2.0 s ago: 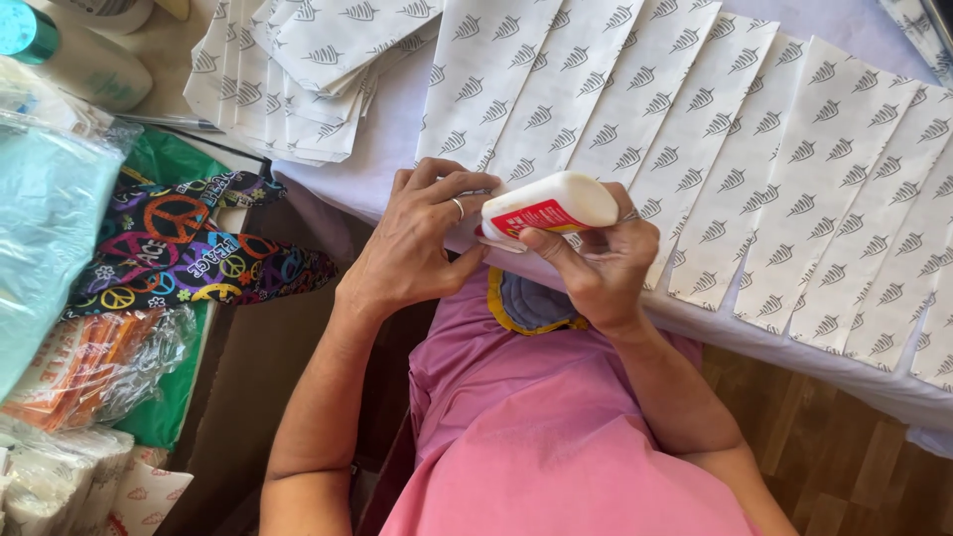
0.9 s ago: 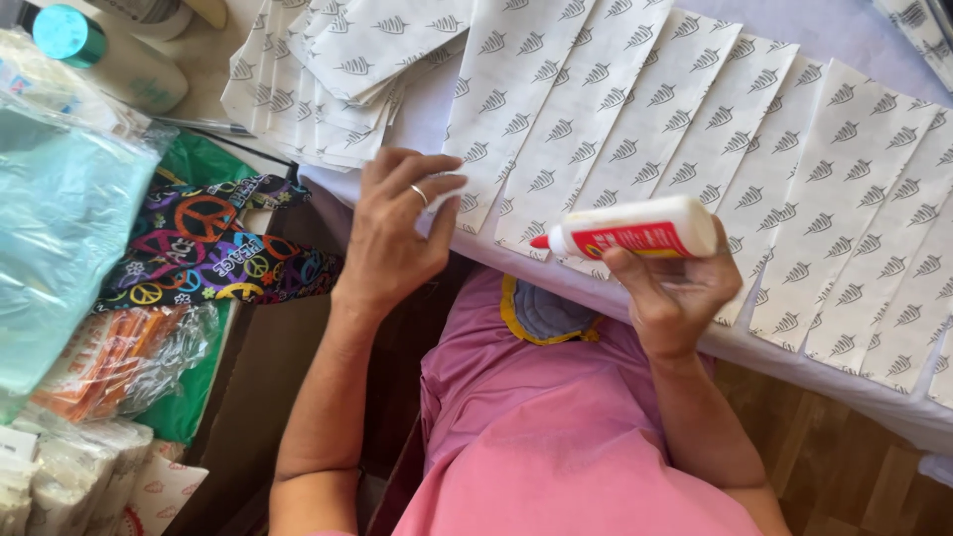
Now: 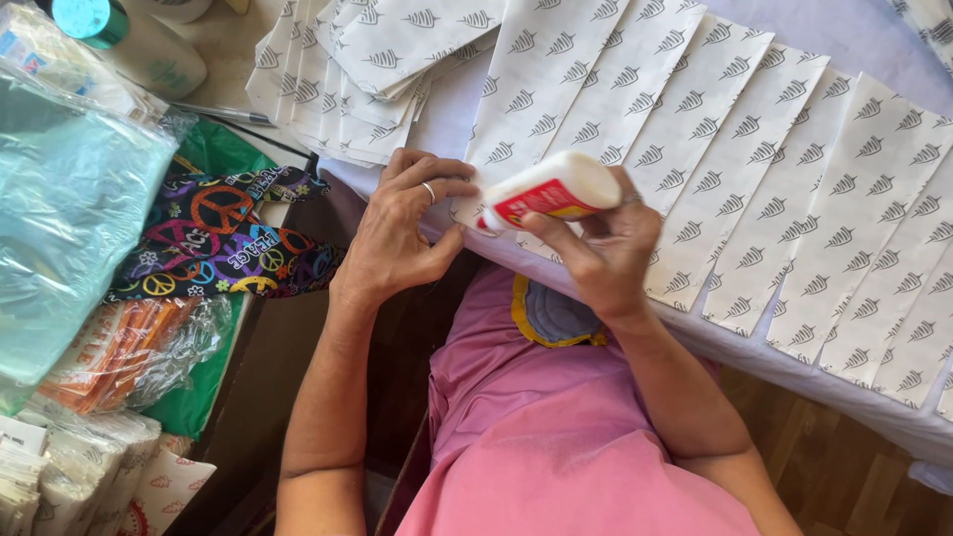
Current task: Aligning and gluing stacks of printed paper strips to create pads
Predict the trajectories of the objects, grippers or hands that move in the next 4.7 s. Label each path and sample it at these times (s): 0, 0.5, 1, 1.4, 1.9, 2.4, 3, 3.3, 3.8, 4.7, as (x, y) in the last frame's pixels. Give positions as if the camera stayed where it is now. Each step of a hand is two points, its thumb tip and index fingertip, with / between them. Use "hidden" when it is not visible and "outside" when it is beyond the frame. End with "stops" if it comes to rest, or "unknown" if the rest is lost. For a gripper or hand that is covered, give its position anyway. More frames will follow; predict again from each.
white glue bottle with red label: (548, 194) (538, 188) (644, 218) outside outside outside stops
left hand: (458, 226)/(478, 197) (455, 211)/(476, 198) (450, 205)/(492, 195) (545, 174)/(573, 175) outside outside outside/(942, 409) (942, 408)/outside outside outside
right hand: (527, 216)/(564, 185) (521, 214)/(558, 185) (654, 243)/(689, 216) outside outside outside outside outside outside outside

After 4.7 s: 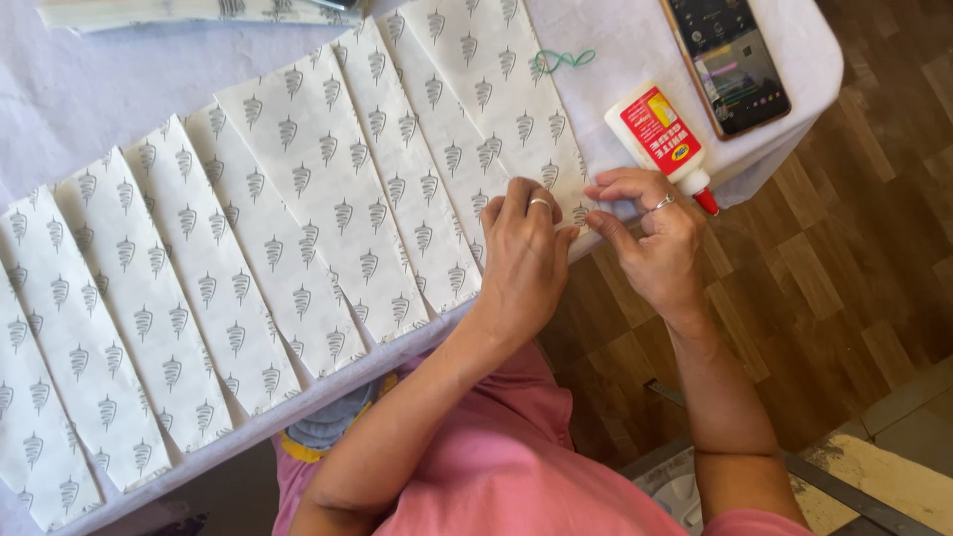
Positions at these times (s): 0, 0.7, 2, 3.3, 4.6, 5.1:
left hand: (574, 230)/(559, 226) (563, 240)/(565, 235) (507, 270)/(495, 278) (478, 290)/(502, 267) (444, 303)/(440, 315) (450, 308)/(441, 307)
right hand: (583, 207)/(602, 197) (594, 197)/(599, 197) (519, 252)/(538, 246) (527, 242)/(517, 237) (466, 287)/(474, 289) (447, 288)/(459, 267)

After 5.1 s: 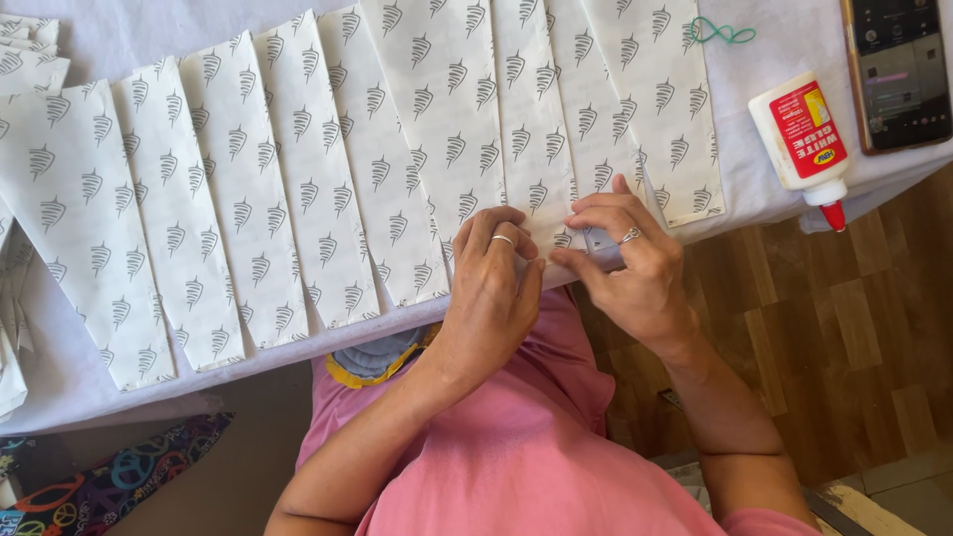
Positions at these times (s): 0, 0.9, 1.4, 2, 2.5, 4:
leaf-printed white paper sleeve: (387, 171) (387, 171) (387, 171) (387, 171) (387, 171) (367, 179)
left hand: (537, 265)/(531, 262) (536, 263)/(538, 255) (467, 292)/(460, 275) (478, 287)/(468, 292) (480, 278)/(464, 282) (395, 318)/(387, 300)
right hand: (553, 243)/(571, 223) (550, 241)/(566, 223) (494, 286)/(491, 271) (505, 274)/(508, 274) (493, 268)/(511, 265) (427, 303)/(420, 288)

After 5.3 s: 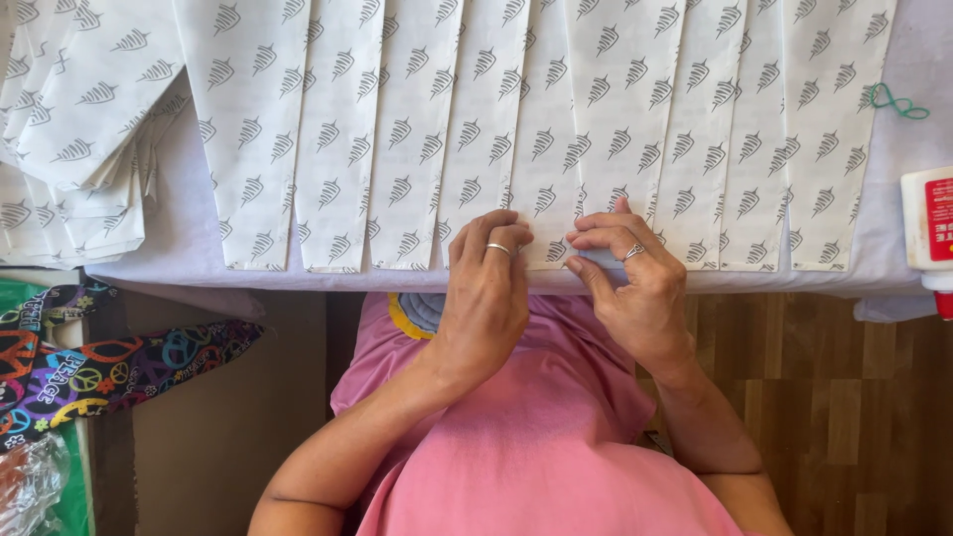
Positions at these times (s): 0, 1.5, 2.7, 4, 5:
left hand: (524, 257)/(527, 250) (451, 262)/(442, 267) (444, 258)/(443, 247) (380, 273)/(381, 253) (390, 261)/(376, 258)
right hand: (561, 254)/(572, 245) (482, 267)/(492, 268) (484, 258)/(482, 251) (412, 280)/(411, 263) (407, 259)/(419, 249)

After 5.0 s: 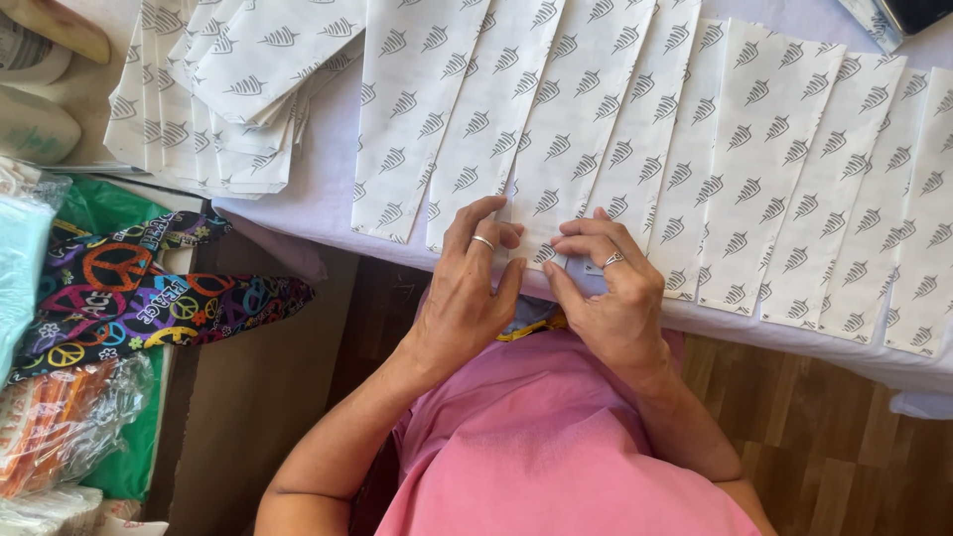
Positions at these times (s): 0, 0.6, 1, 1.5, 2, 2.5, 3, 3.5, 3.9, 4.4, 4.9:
left hand: (518, 254)/(513, 249) (524, 249)/(514, 230) (508, 251)/(518, 233) (431, 254)/(428, 227) (431, 253)/(439, 251) (446, 239)/(437, 246) (441, 238)/(432, 229) (430, 231)/(414, 214) (428, 233)/(431, 220) (363, 239)/(356, 209) (368, 235)/(366, 237)
right hand: (540, 256)/(557, 250) (553, 259)/(557, 251) (545, 258)/(560, 251) (470, 261)/(470, 241) (482, 263)/(486, 255) (483, 246)/(495, 252) (473, 246)/(487, 237) (486, 249)/(491, 237) (480, 249)/(490, 236) (389, 251)/(394, 228) (405, 244)/(415, 243)

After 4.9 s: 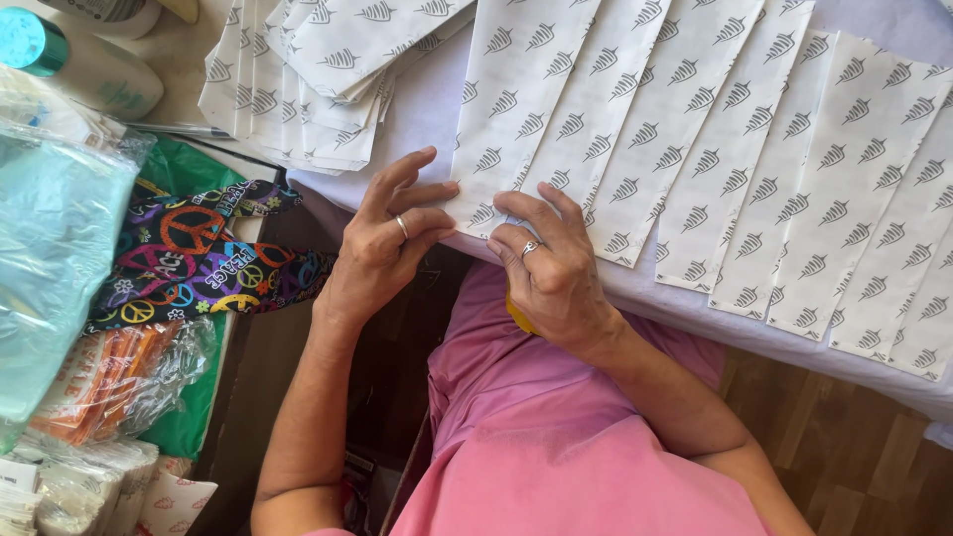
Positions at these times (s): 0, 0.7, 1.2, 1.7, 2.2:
left hand: (450, 223)/(447, 224) (459, 215)/(434, 206) (456, 207)/(439, 194) (462, 206)/(431, 192) (487, 221)/(445, 187)
right hand: (487, 235)/(496, 235) (483, 224)/(495, 219) (484, 225)/(493, 211) (483, 224)/(495, 209) (497, 232)/(501, 206)

